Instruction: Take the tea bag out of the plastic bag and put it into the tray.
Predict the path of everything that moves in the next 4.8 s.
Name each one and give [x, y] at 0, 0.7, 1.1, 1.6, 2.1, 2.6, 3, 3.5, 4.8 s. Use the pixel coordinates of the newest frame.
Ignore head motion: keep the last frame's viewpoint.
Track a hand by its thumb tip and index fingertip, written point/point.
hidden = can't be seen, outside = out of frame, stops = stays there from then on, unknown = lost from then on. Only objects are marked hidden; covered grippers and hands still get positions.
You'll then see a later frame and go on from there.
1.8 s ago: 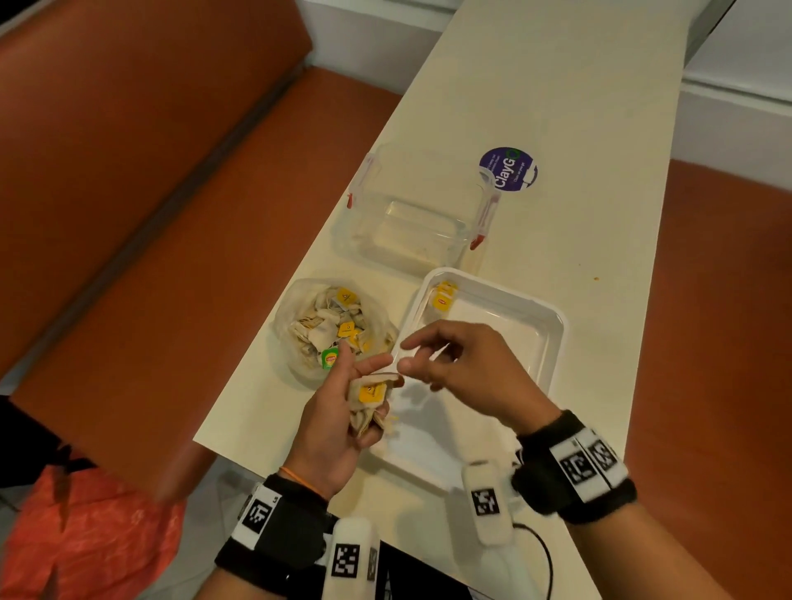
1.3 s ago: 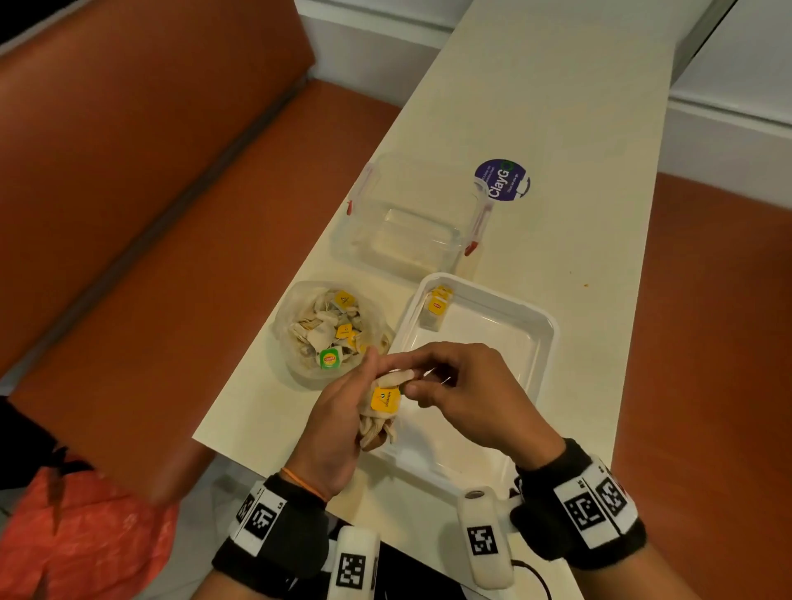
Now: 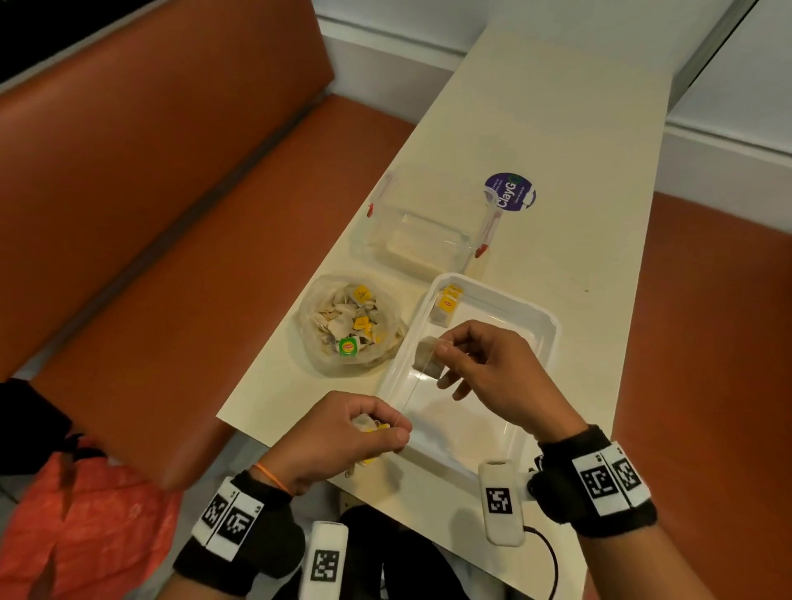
small bunch of tea bags: [372, 433] [393, 409] [396, 402] [400, 394] [375, 421] [371, 427] [368, 426] [380, 406] [395, 445]
yellow-tagged tea bag: [429, 358] [427, 378] [431, 388] [438, 386] [440, 323] [439, 315] stops
yellow-tagged tea bag: hidden hidden hidden hidden hidden hidden hidden [387, 386] [431, 394]
left hand: [408, 432]/[409, 425] [422, 378]/[421, 374] [426, 378]/[420, 373] [432, 375]/[424, 366] [391, 391]/[388, 381] [386, 397]/[384, 387] [383, 395]/[381, 386] [363, 352]/[396, 359] [415, 400]/[418, 386]
right hand: [442, 348]/[441, 353] [439, 365]/[433, 369] [441, 374]/[433, 377] [439, 392]/[435, 376] [436, 328]/[441, 324] [439, 315]/[447, 309] [440, 316]/[456, 310] [407, 358]/[411, 346] [438, 389]/[431, 390]

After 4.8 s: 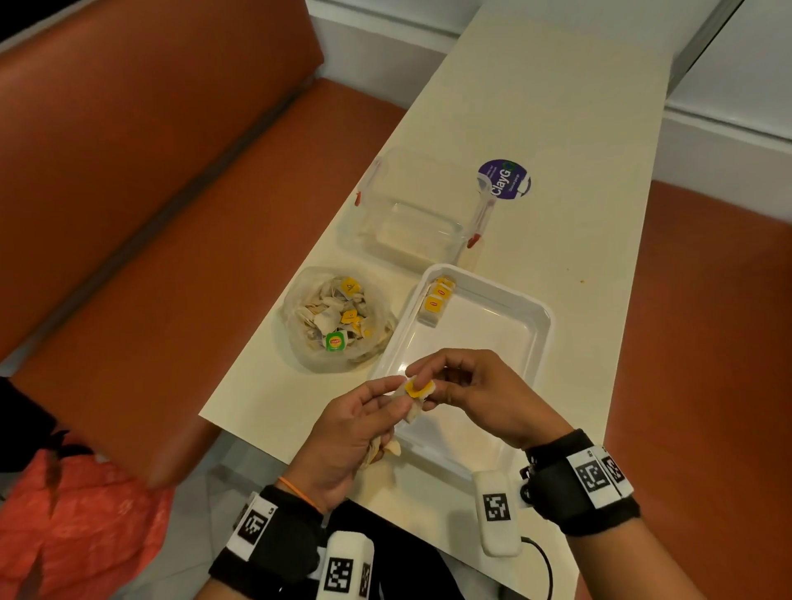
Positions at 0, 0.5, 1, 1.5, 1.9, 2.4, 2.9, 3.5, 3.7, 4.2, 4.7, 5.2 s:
small bunch of tea bags: [381, 445] [394, 439] [373, 444] [367, 438] [367, 431] [374, 428] [375, 431] [369, 401] [369, 405] [371, 413] [367, 406] [363, 400]
yellow-tagged tea bag: [418, 392] [416, 381] [425, 338] [425, 319] [425, 315] [427, 316] [429, 312] stops
yellow-tagged tea bag: hidden hidden hidden hidden hidden hidden hidden [384, 391] [390, 390] [394, 387] [415, 373] [424, 325]
left hand: [402, 398]/[406, 383] [411, 389]/[414, 390] [384, 389]/[386, 388] [381, 399]/[388, 387] [381, 391]/[388, 381] [388, 389]/[394, 379] [389, 392]/[395, 382] [364, 369]/[382, 355] [378, 386]/[384, 352] [381, 368]/[404, 378] [403, 384]/[401, 385] [398, 407]/[386, 381]
right hand: [427, 386]/[419, 387] [436, 393]/[425, 355] [431, 337]/[431, 338] [428, 320]/[433, 317] [431, 315]/[439, 314] [423, 324]/[440, 318] [420, 328]/[434, 321] [388, 380]/[394, 361] [388, 425]/[395, 370] [406, 378]/[407, 375] [422, 369]/[421, 364] [428, 330]/[432, 326]

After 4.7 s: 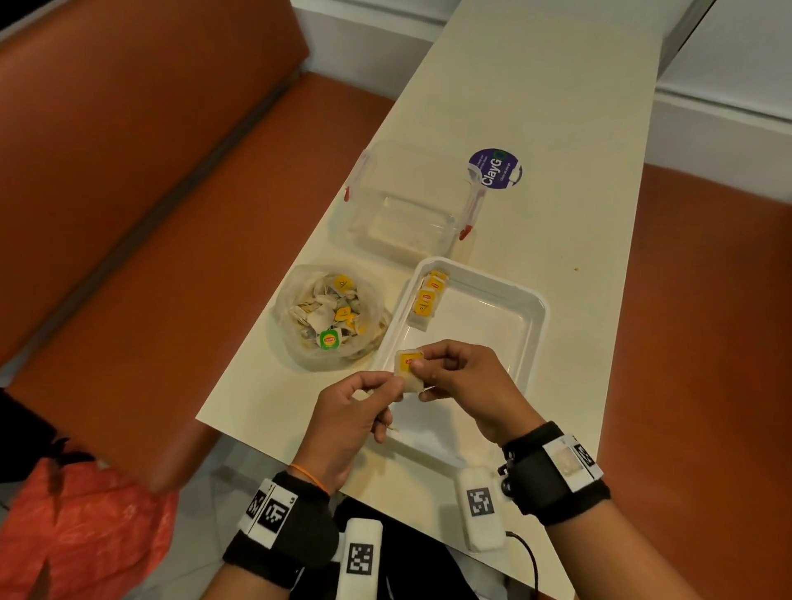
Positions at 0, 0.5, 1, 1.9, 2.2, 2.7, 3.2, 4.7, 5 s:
small bunch of tea bags: [362, 404] [358, 398] [364, 396] [369, 390] hidden hidden hidden hidden hidden
yellow-tagged tea bag: [410, 369] [419, 320] stops
plain beige tea bag: hidden hidden hidden [372, 384] [391, 394] [414, 361] [417, 360] [411, 335] [413, 327]
tea bag with round yellow tag: hidden hidden hidden hidden hidden [379, 404] [394, 409] [368, 412] [364, 387]
left hand: [397, 380]/[396, 381] [394, 404]/[381, 378] [392, 405]/[379, 375] [365, 419]/[374, 362] [385, 429]/[393, 362] [410, 412]/[398, 369] [406, 376]/[415, 382] [375, 386]/[378, 378] [358, 358]/[372, 355]
right hand: [416, 364]/[415, 360] [423, 325]/[426, 320] [421, 328]/[429, 318] [382, 388]/[377, 360] [382, 412]/[377, 389] [409, 354]/[412, 355] [428, 342]/[421, 357] [410, 346]/[414, 338] [405, 336]/[410, 332]

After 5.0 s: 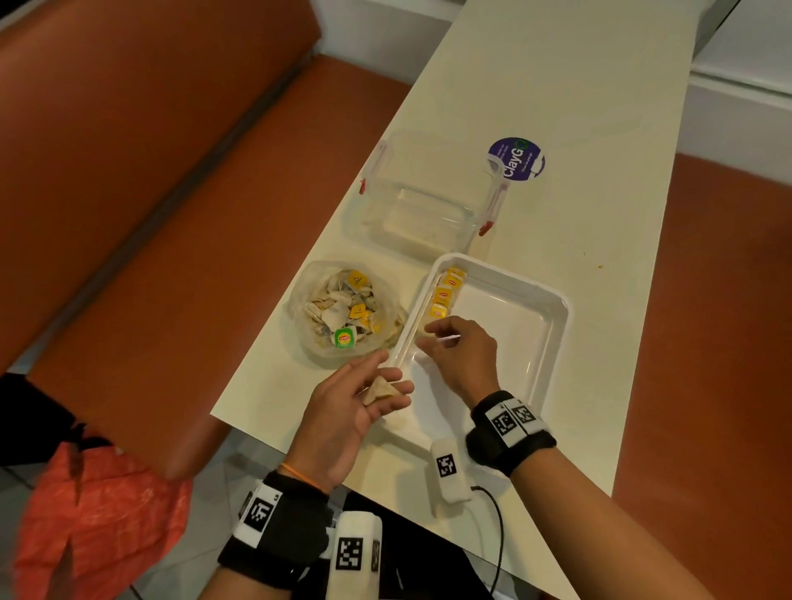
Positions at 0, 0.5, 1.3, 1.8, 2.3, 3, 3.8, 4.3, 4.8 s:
tea bag with round yellow tag: [381, 391] [404, 393] [426, 381] [424, 396] [423, 372] [420, 350] [419, 347] hidden hidden
left hand: [376, 361]/[390, 357] [410, 410]/[401, 342] [418, 395]/[410, 366] [410, 382]/[414, 380] [420, 390]/[425, 395] [405, 388]/[407, 391] [361, 361]/[364, 351] [361, 341]/[354, 319] [365, 337]/[353, 299]
right hand: [422, 336]/[427, 331] [405, 397]/[406, 383] [433, 371]/[433, 351] [425, 403]/[421, 362] [429, 363]/[427, 357] [421, 347]/[427, 338] [421, 350]/[422, 341] [401, 356]/[407, 339] [401, 358]/[408, 343]

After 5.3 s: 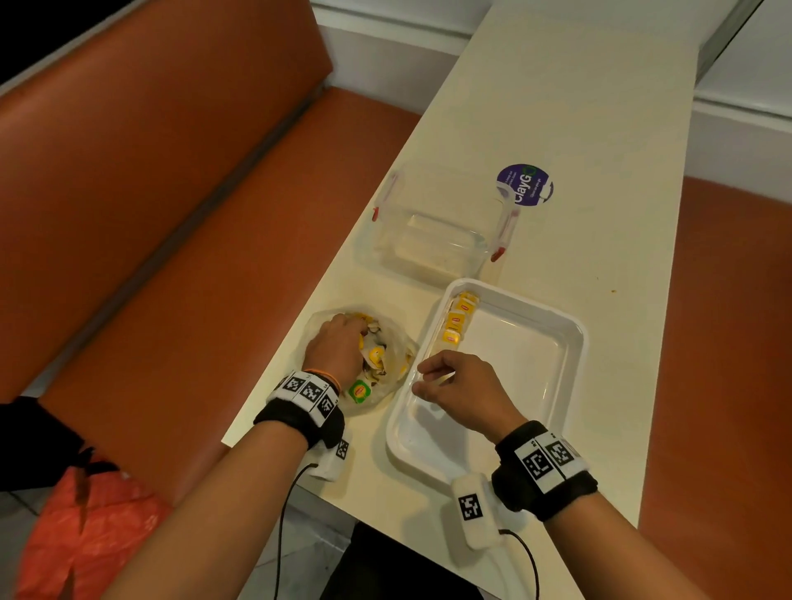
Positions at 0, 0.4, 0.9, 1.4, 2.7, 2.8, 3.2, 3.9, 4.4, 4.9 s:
large bunch of tea bags: hidden hidden [351, 340] [339, 364] [337, 375] [338, 375] [360, 390] [394, 444] [367, 446] [347, 445]
tea bag with string and yellow tag: hidden hidden hidden hidden [360, 333] [364, 328] [389, 359] [441, 435] [411, 440] [389, 436]
left hand: [352, 352]/[364, 329] [358, 363]/[363, 333] [357, 350]/[360, 334] [341, 360]/[349, 346] [330, 340]/[356, 335] [332, 350]/[347, 344] [377, 331]/[401, 354] [429, 423]/[429, 419] [399, 431]/[399, 426] [383, 428]/[384, 422]
right hand: [413, 383]/[419, 371] [412, 383]/[418, 372] [417, 381]/[422, 370] [381, 376]/[387, 336] [356, 344]/[355, 333] [364, 337]/[363, 326] [405, 352]/[391, 341] [428, 389]/[426, 374] [468, 391]/[465, 365] [401, 432]/[396, 426]

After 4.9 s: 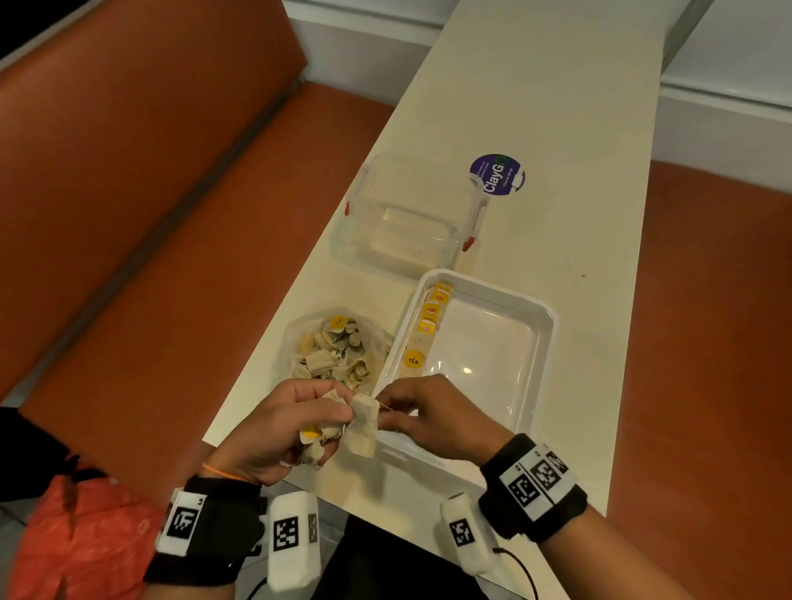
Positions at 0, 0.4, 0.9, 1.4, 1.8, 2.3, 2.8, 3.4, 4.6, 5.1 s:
large bunch of tea bags: [318, 434] [323, 439] [356, 428] [355, 427] [354, 418] [358, 418] [369, 421] [346, 423] [340, 428] [353, 421]
tea bag with string and yellow tag: [361, 424] [363, 431] [389, 411] [394, 400] [386, 387] [395, 390] [403, 401] [407, 385] [413, 368] [410, 365]
left hand: [352, 416]/[356, 411] [357, 421]/[356, 419] [386, 389]/[385, 395] [374, 396]/[376, 397] [372, 385]/[374, 382] [379, 389]/[382, 388] [394, 398]/[394, 396] [363, 396]/[365, 405] [355, 401]/[359, 408] [357, 395]/[380, 383]
right hand: [374, 421]/[370, 415] [443, 385]/[439, 384] [413, 416]/[381, 403] [404, 388]/[399, 389] [399, 381]/[398, 379] [402, 388]/[408, 379] [407, 403]/[412, 368] [406, 387]/[412, 375] [407, 378]/[417, 365] [406, 361]/[415, 351]

